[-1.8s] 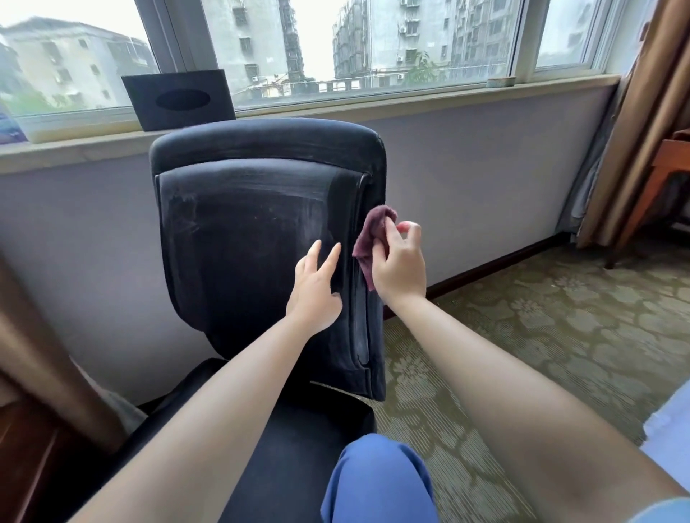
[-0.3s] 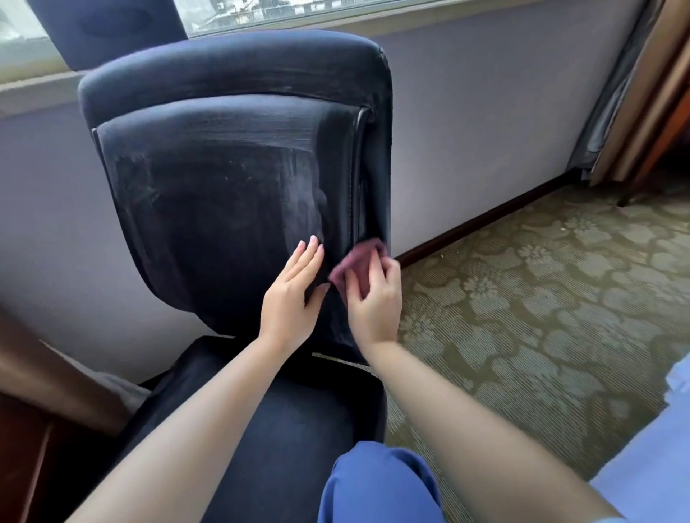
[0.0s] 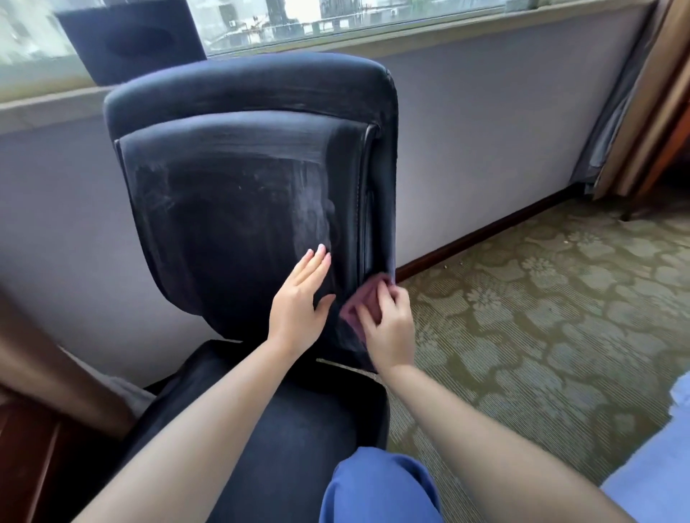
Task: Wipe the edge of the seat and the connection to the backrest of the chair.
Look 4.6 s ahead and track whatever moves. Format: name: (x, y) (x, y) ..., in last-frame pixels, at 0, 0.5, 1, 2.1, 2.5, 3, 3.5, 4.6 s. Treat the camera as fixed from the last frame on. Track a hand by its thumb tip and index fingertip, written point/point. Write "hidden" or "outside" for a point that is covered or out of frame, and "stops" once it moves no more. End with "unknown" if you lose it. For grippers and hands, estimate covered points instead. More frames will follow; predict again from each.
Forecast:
pink cleaning cloth: (363, 301) (367, 329) (380, 300) (381, 320) (369, 351) (373, 356) (369, 349) (386, 346)
left hand: (329, 296)/(324, 252) (326, 310)/(320, 276) (328, 324)/(320, 290) (333, 331)/(328, 306) (328, 347)/(331, 309) (329, 351)/(329, 320) (342, 363)/(332, 331) (352, 386)/(352, 369)
right hand: (357, 303)/(374, 283) (358, 338)/(375, 320) (384, 310)/(383, 288) (382, 326)/(381, 308) (371, 355)/(372, 343) (373, 362)/(376, 350) (361, 354)/(376, 344) (387, 352)/(382, 341)

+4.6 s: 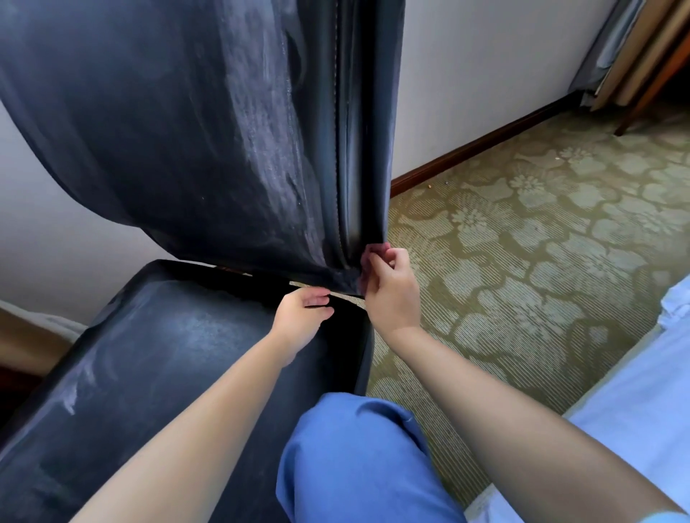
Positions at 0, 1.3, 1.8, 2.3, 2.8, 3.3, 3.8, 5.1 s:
pink cleaning cloth: (373, 260) (338, 280) (356, 274) (336, 230) (353, 284) (358, 296) (369, 269) (344, 77)
left hand: (330, 309)/(330, 290) (334, 317)/(342, 303) (349, 299)/(360, 278) (309, 225)/(314, 220) (340, 285)/(337, 282) (356, 290)/(352, 291) (355, 287)/(353, 276) (312, 85)/(311, 94)
right hand: (374, 267)/(367, 254) (348, 272)/(346, 255) (369, 262)/(380, 259) (346, 220)/(362, 206) (368, 283)/(367, 267) (368, 297)/(366, 303) (379, 273)/(373, 259) (362, 44)/(369, 21)

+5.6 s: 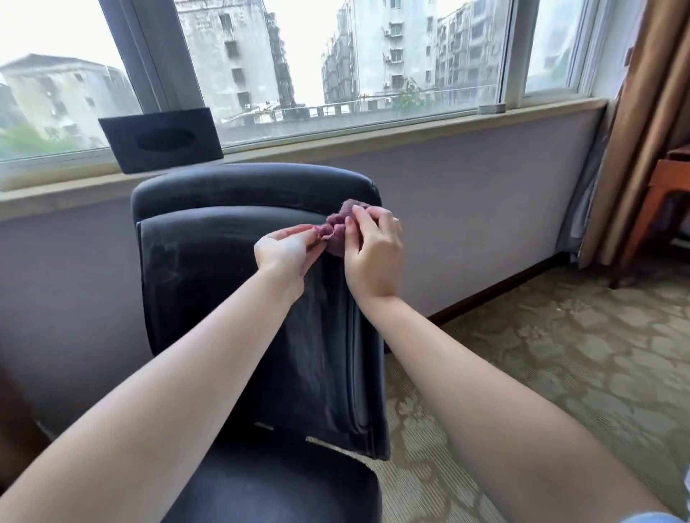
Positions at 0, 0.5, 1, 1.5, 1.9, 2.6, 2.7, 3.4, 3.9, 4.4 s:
pink cleaning cloth: (340, 226) (290, 206) (311, 210) (226, 199) (180, 202) (119, 228) (124, 223) (240, 208) (356, 227) (302, 429)
left hand: (320, 232)/(319, 229) (264, 242)/(261, 237) (252, 260)/(251, 235) (181, 248)/(184, 224) (135, 257)/(137, 234) (103, 273)/(105, 257) (101, 265)/(104, 250) (204, 248)/(205, 227) (284, 285)/(281, 257) (219, 473)/(226, 432)
right hand: (352, 216)/(355, 209) (280, 244)/(288, 219) (316, 241)/(309, 212) (230, 238)/(225, 209) (187, 235)/(183, 212) (119, 249)/(125, 242) (133, 246)/(149, 250) (248, 222)/(248, 217) (372, 251)/(361, 232) (315, 410)/(301, 396)

